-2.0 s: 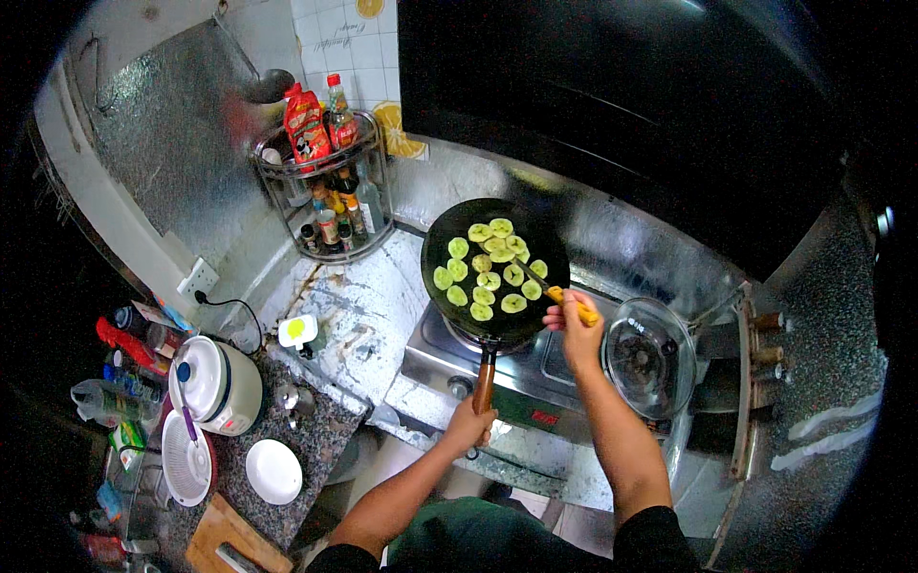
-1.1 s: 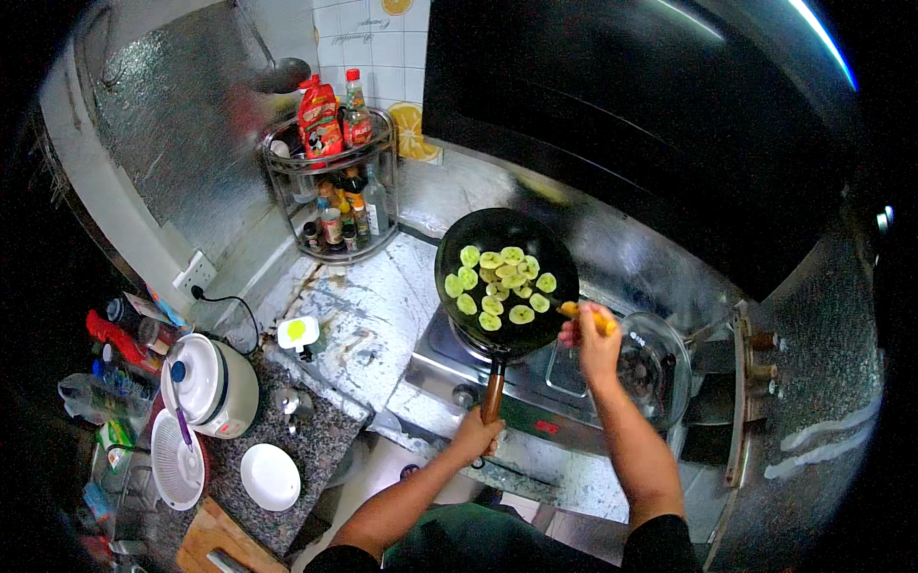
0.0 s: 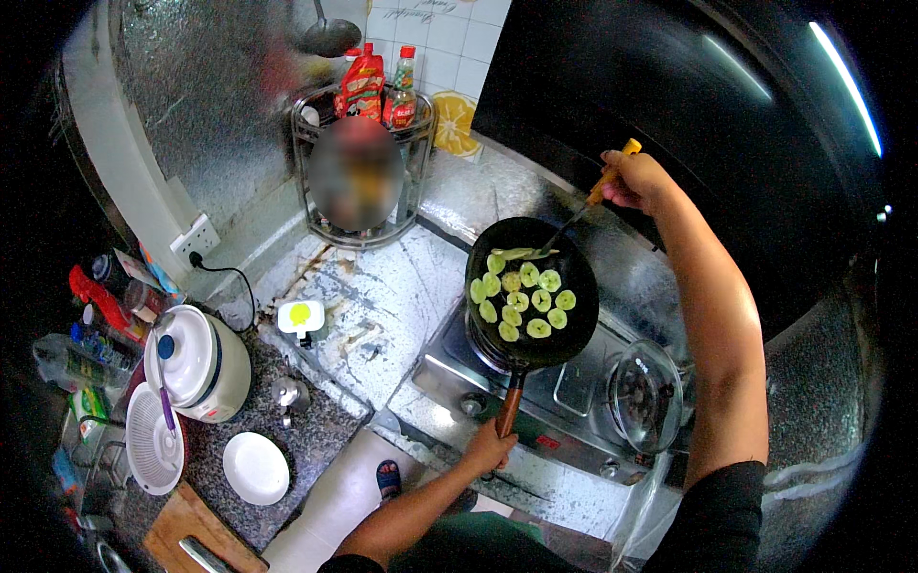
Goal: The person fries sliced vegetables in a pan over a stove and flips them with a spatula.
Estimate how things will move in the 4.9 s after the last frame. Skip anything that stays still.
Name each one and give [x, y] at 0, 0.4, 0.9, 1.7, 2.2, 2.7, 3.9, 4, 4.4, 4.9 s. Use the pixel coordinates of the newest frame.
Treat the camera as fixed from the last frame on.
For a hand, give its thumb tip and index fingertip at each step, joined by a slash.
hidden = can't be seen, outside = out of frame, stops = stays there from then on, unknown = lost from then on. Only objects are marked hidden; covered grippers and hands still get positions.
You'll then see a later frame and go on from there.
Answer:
metal spatula with yellow handle: [578, 215] [587, 201] [637, 298] [570, 359] [580, 365] [611, 353] [624, 333] [622, 332] [614, 330] [604, 338]
round green vegetable slices: [521, 294] [522, 290] [532, 294] [524, 293] [525, 304] [525, 309] [533, 311] [531, 310] stops
right hand: [606, 152]/[607, 171] [617, 142]/[616, 160] [656, 254]/[660, 273] [585, 388]/[582, 383] [607, 397]/[601, 390] [654, 374]/[640, 372] [647, 355]/[644, 352] [640, 357]/[640, 353] [629, 359]/[631, 352] [635, 351]/[627, 350]

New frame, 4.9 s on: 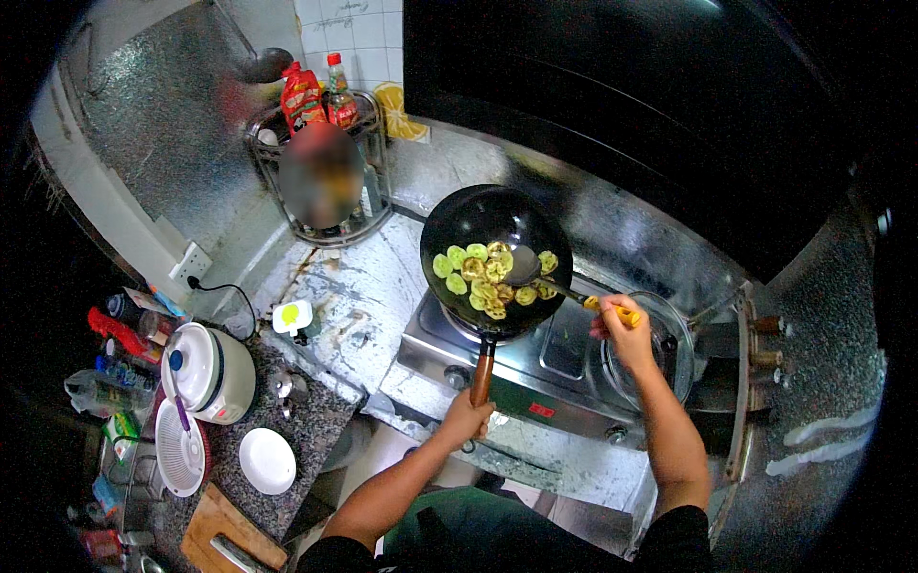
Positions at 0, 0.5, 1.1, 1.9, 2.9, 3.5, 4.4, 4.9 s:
metal spatula with yellow handle: [572, 294] [579, 255] [612, 251] [577, 298] [559, 268] [572, 303] [581, 309] [567, 320]
right hand: [608, 304]/[601, 304] [637, 240]/[624, 250] [676, 250]/[660, 257] [610, 309]/[607, 309] [590, 270]/[586, 274] [609, 320]/[607, 319] [624, 308]/[618, 312] [614, 324]/[606, 326]

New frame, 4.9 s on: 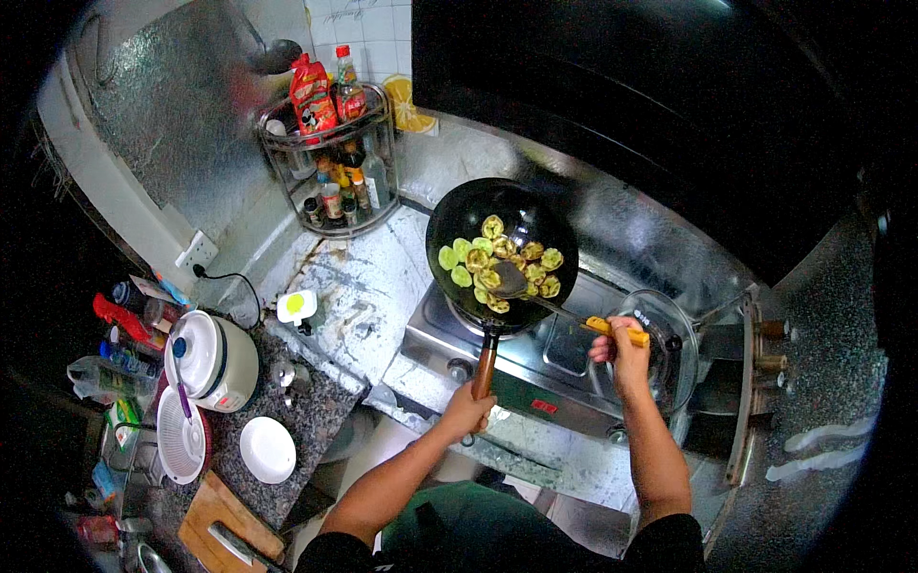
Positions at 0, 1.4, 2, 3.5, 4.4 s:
metal spatula with yellow handle: [571, 315] [582, 284] [595, 293] [558, 321] [581, 320]
left hand: [496, 400]/[487, 396] [495, 403]/[485, 400] [495, 402]/[486, 398] [515, 404]/[503, 404] [509, 403]/[497, 400]
right hand: [618, 320]/[610, 322] [624, 298]/[620, 299] [645, 280]/[639, 290] [616, 305]/[605, 315] [620, 333]/[614, 334]

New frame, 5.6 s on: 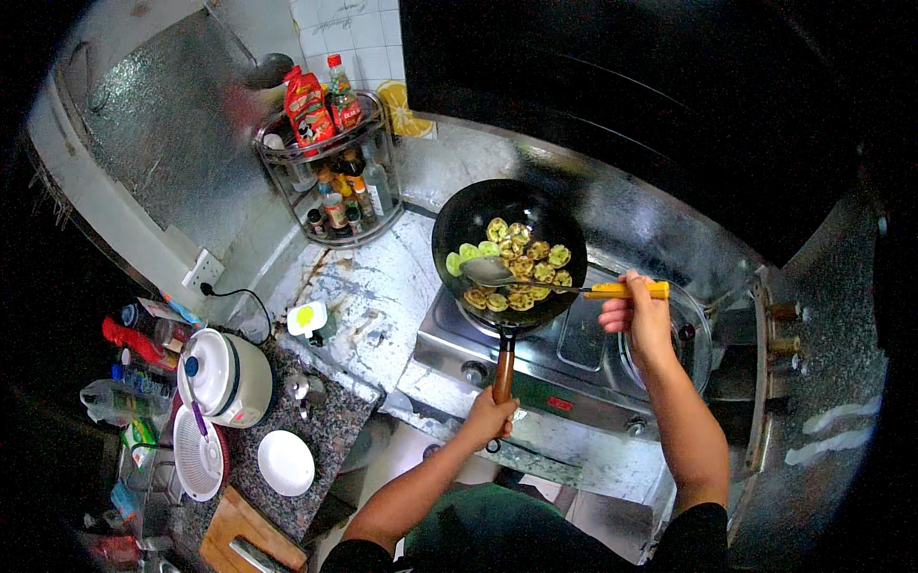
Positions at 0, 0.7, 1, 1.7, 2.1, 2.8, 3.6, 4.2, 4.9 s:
metal spatula with yellow handle: [569, 288] [582, 280] [581, 290] [566, 258] [585, 250] [603, 270] [576, 277] [584, 270] [589, 264]
right hand: [633, 273]/[622, 284] [612, 283]/[612, 288] [616, 286]/[613, 291] [611, 266]/[606, 269] [627, 254]/[622, 257] [645, 275]/[639, 279] [606, 327]/[606, 318] [607, 322]/[609, 311] [643, 253]/[634, 258]

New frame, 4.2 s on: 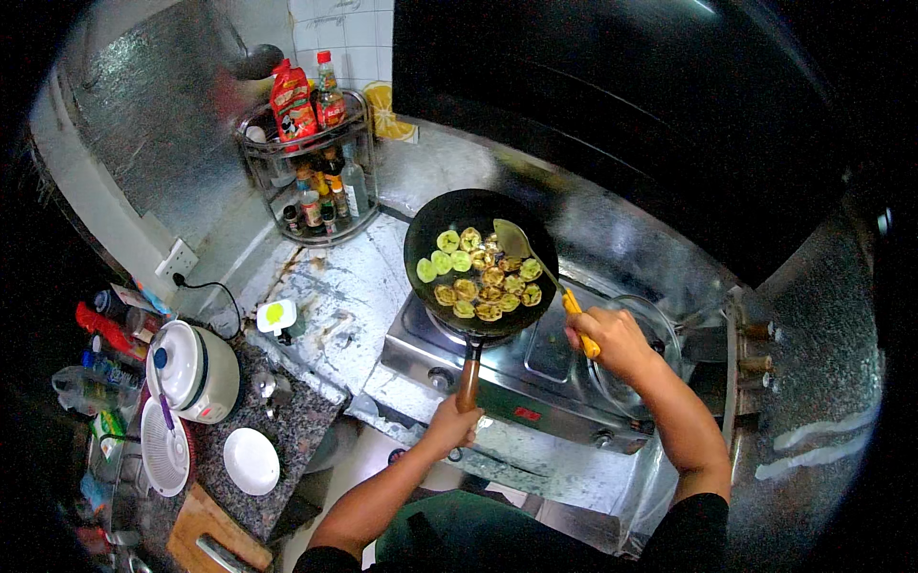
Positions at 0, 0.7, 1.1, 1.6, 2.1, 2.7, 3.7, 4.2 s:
metal spatula with yellow handle: [554, 282] [559, 277] [538, 289] [525, 307] [521, 305] [523, 244] [486, 196] [532, 296]
round green vegetable slices: [480, 275] [481, 275] [480, 273] [481, 272] [484, 271] [465, 279] [441, 276] [476, 275]
right hand: [575, 334]/[577, 323] [614, 267]/[605, 272] [593, 264]/[583, 276] [575, 309]/[566, 312] [560, 321]/[551, 318] [566, 216]/[562, 224] [514, 141]/[519, 162] [571, 322]/[568, 319]

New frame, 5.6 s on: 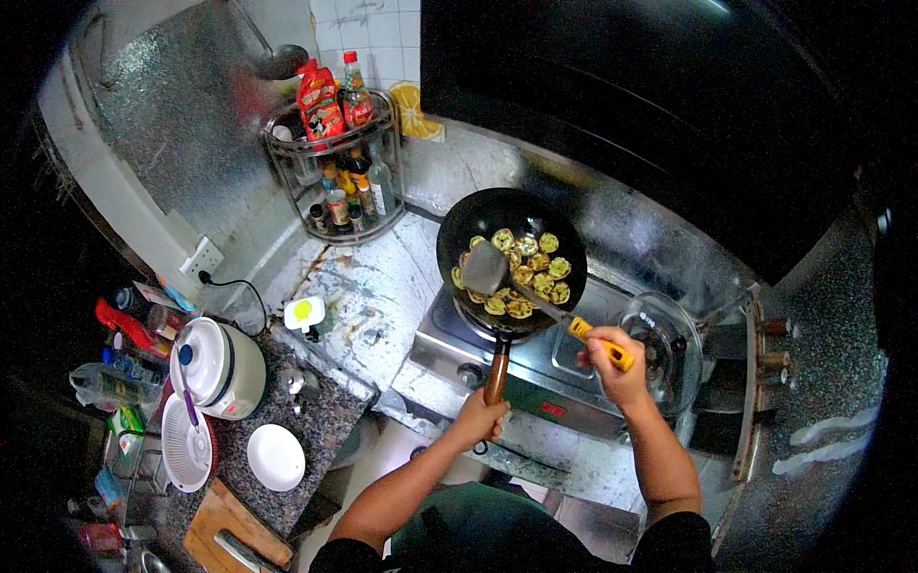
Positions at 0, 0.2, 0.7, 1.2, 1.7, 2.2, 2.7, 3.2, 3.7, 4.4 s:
metal spatula with yellow handle: [551, 309] [550, 311] [544, 263] [538, 288] [537, 294] [621, 290] [596, 304] [587, 284] [575, 296] [619, 281]
right hand: [594, 342]/[592, 338] [588, 349]/[589, 345] [580, 307]/[581, 298] [571, 329]/[573, 318] [571, 336]/[572, 327] [651, 326]/[649, 321] [617, 326]/[621, 321] [607, 302]/[612, 300] [595, 317]/[599, 312] [648, 303]/[647, 301]

